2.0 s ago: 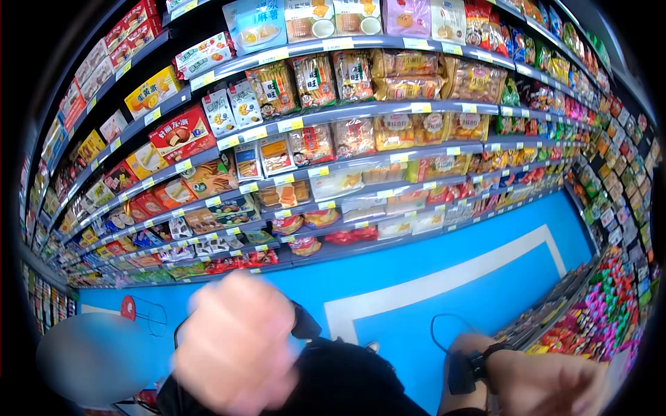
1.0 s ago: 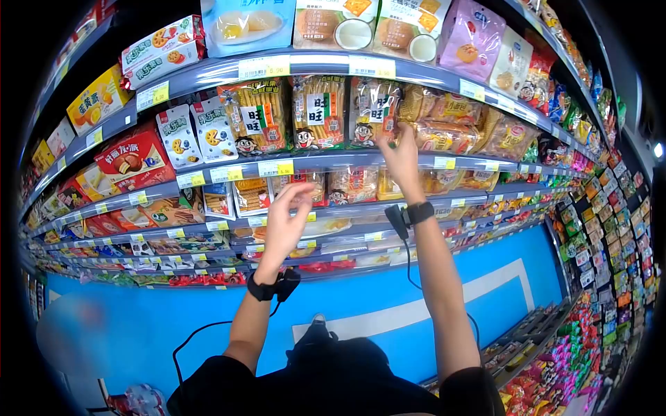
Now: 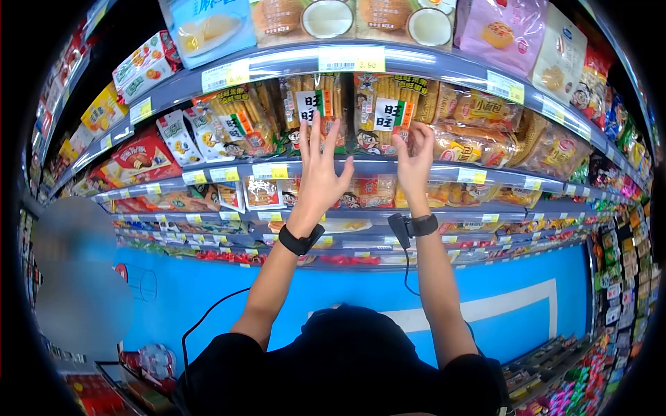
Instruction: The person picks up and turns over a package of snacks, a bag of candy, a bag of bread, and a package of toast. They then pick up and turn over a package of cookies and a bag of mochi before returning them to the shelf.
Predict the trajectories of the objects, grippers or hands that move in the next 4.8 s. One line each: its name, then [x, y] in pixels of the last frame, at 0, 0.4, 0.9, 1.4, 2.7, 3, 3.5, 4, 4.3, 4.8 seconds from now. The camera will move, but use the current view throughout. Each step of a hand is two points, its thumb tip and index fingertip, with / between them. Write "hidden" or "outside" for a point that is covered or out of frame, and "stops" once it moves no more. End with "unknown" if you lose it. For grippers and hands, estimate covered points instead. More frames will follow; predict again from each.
left hand: [348, 154]/[341, 119] [334, 147]/[320, 119] [311, 164]/[294, 140] [268, 137]/[241, 118] [365, 280]/[377, 273] [448, 335]/[455, 330] [491, 404]/[505, 390] [560, 342]/[552, 344] [579, 334]/[573, 333] [597, 341]/[589, 341]
right hand: [396, 133]/[414, 121] [397, 135]/[406, 122] [396, 161]/[418, 141] [357, 208]/[356, 205] [347, 286]/[355, 263] [436, 339]/[433, 322] [499, 385]/[502, 377] [557, 331]/[550, 327] [581, 321]/[576, 319] [603, 330]/[600, 327]

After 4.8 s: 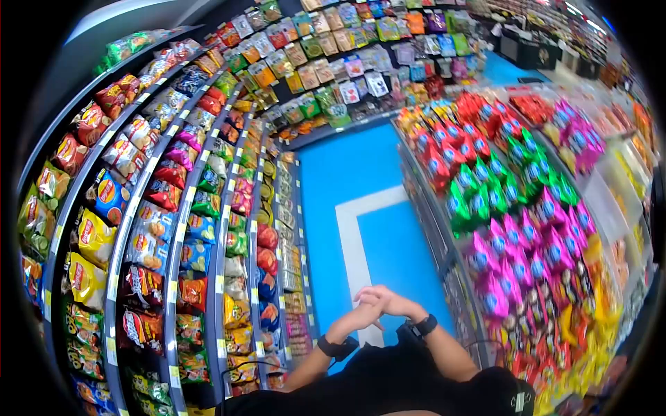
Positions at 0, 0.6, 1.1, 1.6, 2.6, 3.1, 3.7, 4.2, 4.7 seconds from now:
left hand: [388, 292]/[388, 304] [369, 210]/[371, 221] [333, 144]/[338, 154] [331, 104]/[330, 116] [311, 73]/[320, 71] [325, 75]/[330, 74] [350, 53]/[353, 56] [370, 45]/[375, 50] [366, 36]/[368, 38]
right hand: [363, 294]/[357, 298] [346, 203]/[346, 212] [315, 143]/[315, 150] [312, 105]/[311, 111] [309, 71]/[307, 75] [318, 69]/[316, 75] [344, 53]/[342, 56] [365, 44]/[364, 46] [367, 37]/[369, 37]

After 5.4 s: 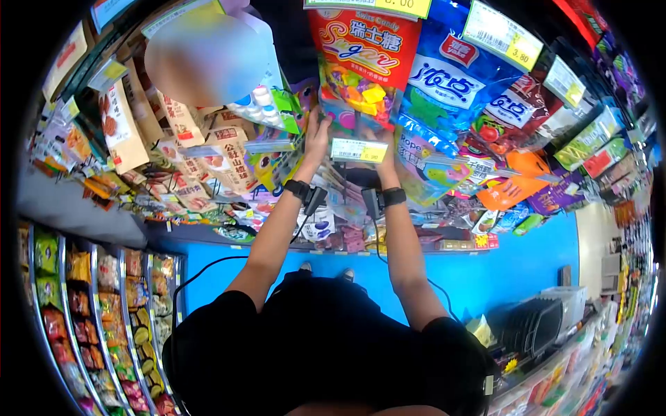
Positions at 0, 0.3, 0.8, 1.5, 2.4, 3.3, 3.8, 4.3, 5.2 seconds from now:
white, pink and green candy bag: [352, 127] [346, 145] [346, 161] [351, 141] [351, 141] [351, 141] [351, 141] hidden hidden
yellow and purple candy bag: [276, 163] [276, 163] [276, 163] [276, 163] [283, 148] [282, 150] [282, 150] hidden hidden
left hand: [327, 115]/[317, 101] [320, 133]/[314, 129] [317, 166]/[315, 162] [277, 187]/[257, 168] [277, 168]/[252, 148] [354, 237]/[356, 236] [464, 333]/[467, 330] [493, 323]/[494, 320] [550, 277]/[550, 274]
right hand: [359, 126]/[373, 121] [363, 135]/[367, 131] [367, 163]/[370, 155] [319, 194]/[323, 184] [308, 165]/[326, 146] [360, 265]/[364, 263] [452, 318]/[453, 315] [485, 321]/[484, 319] [531, 292]/[527, 291]

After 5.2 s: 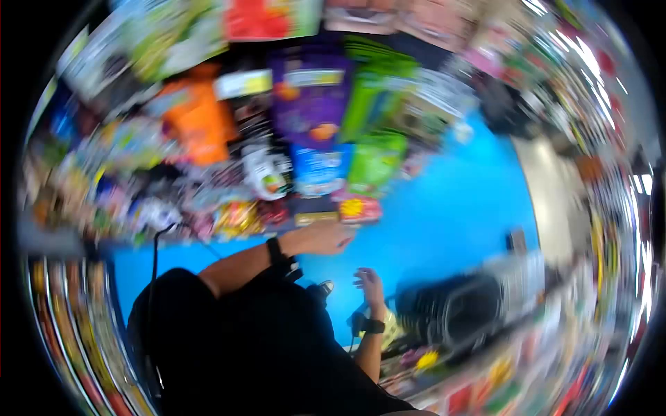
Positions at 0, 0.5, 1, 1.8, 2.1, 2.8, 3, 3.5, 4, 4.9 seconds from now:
dark brown tamarind snack bag: [253, 120] [253, 120] [252, 97] [248, 117] [243, 123] [248, 120] [247, 120] [254, 117] stops
left hand: [344, 244]/[344, 239] [253, 136]/[237, 124] [252, 104]/[238, 103] [237, 133]/[233, 125] [232, 138]/[231, 135] [230, 137]/[232, 134] [233, 137]/[235, 135] [241, 139]/[241, 135] [242, 148]/[236, 143] [366, 244]/[364, 245]
right hand: [361, 270]/[358, 268] [288, 173]/[286, 167] [284, 118]/[293, 100] [285, 110]/[289, 105] [268, 129]/[270, 124] [260, 131]/[269, 117] [262, 127]/[271, 111] [286, 106]/[291, 98] [276, 119]/[287, 120] [368, 238]/[365, 244]

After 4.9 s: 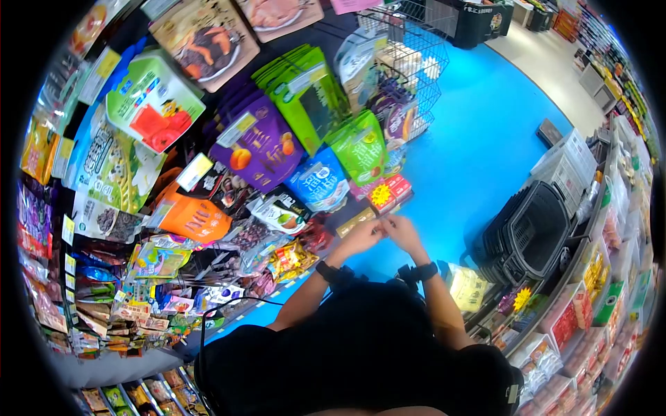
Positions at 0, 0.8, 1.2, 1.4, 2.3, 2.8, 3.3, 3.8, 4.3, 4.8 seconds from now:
left hand: [383, 229]/[383, 230] [423, 190]/[425, 186] [380, 175]/[379, 172] [375, 176]/[375, 175] [505, 125]/[506, 124] [516, 101]/[517, 101] [540, 83]/[541, 86] [551, 74]/[552, 76] [543, 66]/[544, 67] [549, 50]/[550, 49]
right hand: [383, 222]/[385, 228] [425, 189]/[426, 188] [404, 178]/[403, 177] [407, 156]/[407, 156] [544, 163]/[544, 167] [565, 135]/[565, 140] [555, 166]/[556, 170] [564, 139]/[564, 141] [572, 106]/[571, 107] [576, 98]/[574, 99]

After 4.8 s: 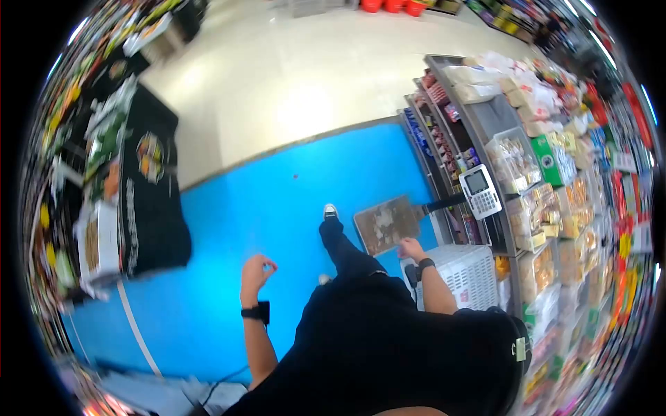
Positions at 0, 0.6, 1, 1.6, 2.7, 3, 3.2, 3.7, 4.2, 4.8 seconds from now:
left hand: [275, 266]/[275, 263] [300, 94]/[302, 92] [300, 46]/[301, 44] outside outside outside outside [488, 5]/[490, 7] [502, 8]/[504, 8] [527, 25]/[528, 26]
right hand: [400, 239]/[398, 242] [375, 123]/[374, 128] [368, 74]/[367, 79] outside outside outside outside [489, 6]/[488, 8] [505, 11]/[504, 12] [529, 36]/[528, 37]

